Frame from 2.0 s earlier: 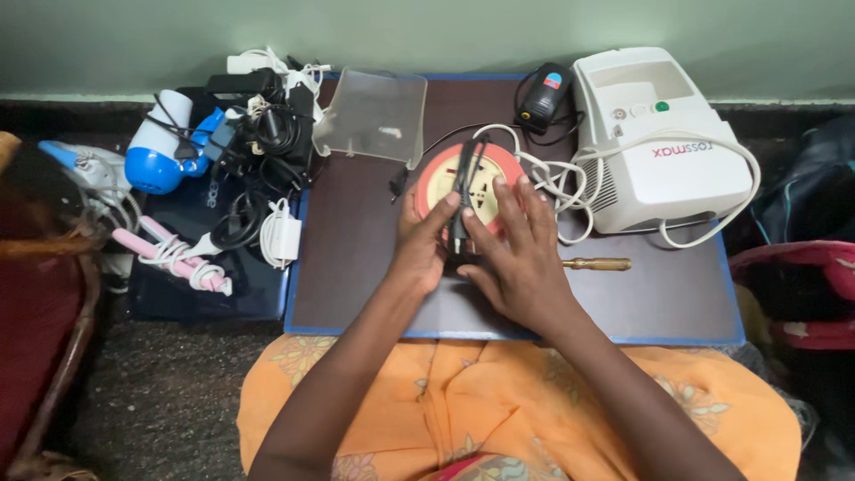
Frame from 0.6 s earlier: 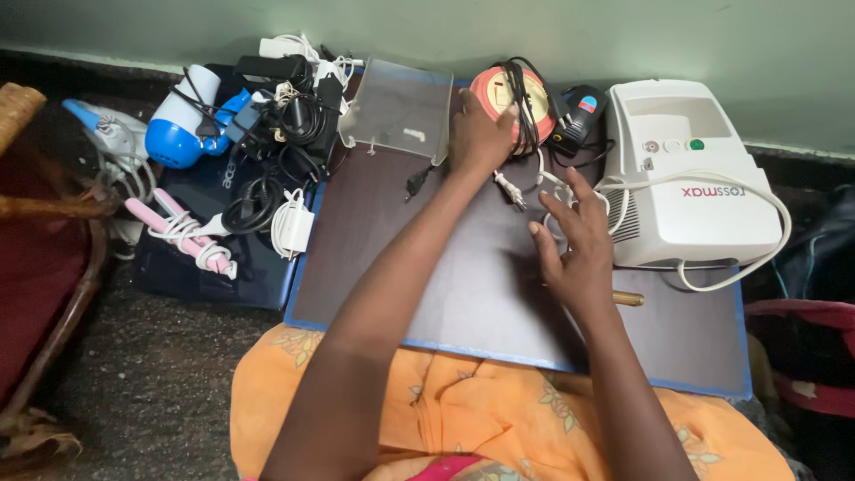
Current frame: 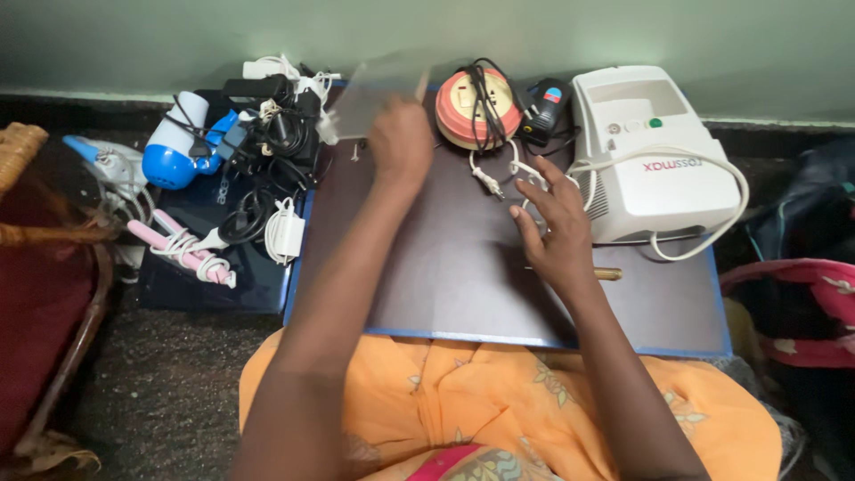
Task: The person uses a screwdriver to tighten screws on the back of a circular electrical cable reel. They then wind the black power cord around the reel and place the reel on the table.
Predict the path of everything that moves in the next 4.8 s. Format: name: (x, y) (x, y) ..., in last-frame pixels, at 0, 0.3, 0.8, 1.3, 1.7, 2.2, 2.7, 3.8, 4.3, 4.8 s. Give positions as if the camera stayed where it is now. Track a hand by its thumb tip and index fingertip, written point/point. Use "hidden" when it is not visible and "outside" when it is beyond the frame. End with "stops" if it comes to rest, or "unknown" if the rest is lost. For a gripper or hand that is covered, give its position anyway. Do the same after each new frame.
translucent plastic lid: (371, 94) (473, 72) (694, 157) (643, 100) (636, 94) (635, 101) (627, 91) stops
black and blue foot pedal with cord: (231, 135) (231, 135) (231, 135) (231, 135) (231, 135) (231, 135) (231, 135) (231, 135) (246, 112) (241, 127)
left hand: (409, 112)/(408, 113) (433, 106)/(428, 103) (692, 76)/(701, 5) (602, 121)/(589, 109) (611, 112)/(599, 102) (608, 145)/(597, 112) (573, 170)/(574, 149) (321, 146)/(320, 134) (263, 152)/(235, 111) (270, 152)/(225, 123)
right hand: (515, 211)/(520, 184) (593, 181)/(625, 141) (725, 171)/(756, 132) (708, 72)/(700, 67) (682, 84)/(687, 73) (681, 102)/(689, 85) (687, 98)/(698, 79) (475, 246)/(470, 233) stops

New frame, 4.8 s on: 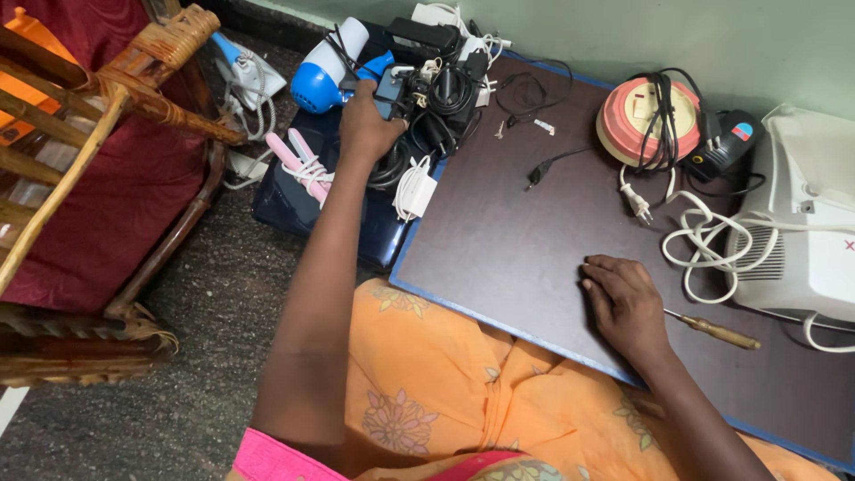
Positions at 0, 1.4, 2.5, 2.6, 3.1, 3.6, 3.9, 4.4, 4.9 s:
black and blue foot pedal with cord: (393, 94) (347, 132) (677, 256) (669, 260) (672, 268) (655, 262) (661, 278) (633, 223) (664, 265)
left hand: (405, 123)/(372, 84) (349, 124)/(331, 97) (640, 265)/(633, 242) (631, 267)/(626, 245) (639, 291)/(644, 255) (631, 294)/(644, 257) (627, 273)/(636, 233) (576, 211)/(591, 193) (613, 247)/(616, 220)
right hand: (587, 282)/(586, 269) (583, 286)/(583, 271) (687, 277)/(742, 244) (667, 286)/(732, 249) (648, 304)/(705, 243) (736, 275)/(751, 258) (800, 295)/(829, 254) (736, 299)/(731, 271) (663, 296)/(717, 240)

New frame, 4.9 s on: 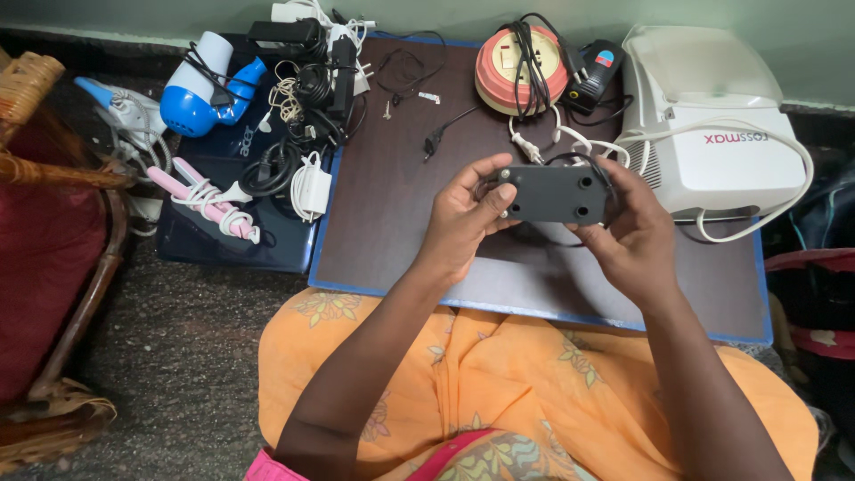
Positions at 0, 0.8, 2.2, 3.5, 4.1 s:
black and blue foot pedal with cord: (550, 194) (570, 189) (487, 225) (489, 211) (491, 210)
screwdriver with amber handle: hidden hidden hidden (591, 204) (566, 208)
left hand: (507, 188)/(509, 161) (486, 169)/(482, 163) (501, 209)/(509, 163) (464, 155)/(502, 165) (468, 155)/(506, 166)
right hand: (567, 222)/(598, 156) (581, 229)/(605, 174) (607, 193)/(620, 148) (597, 219)/(606, 205) (569, 224)/(575, 213)

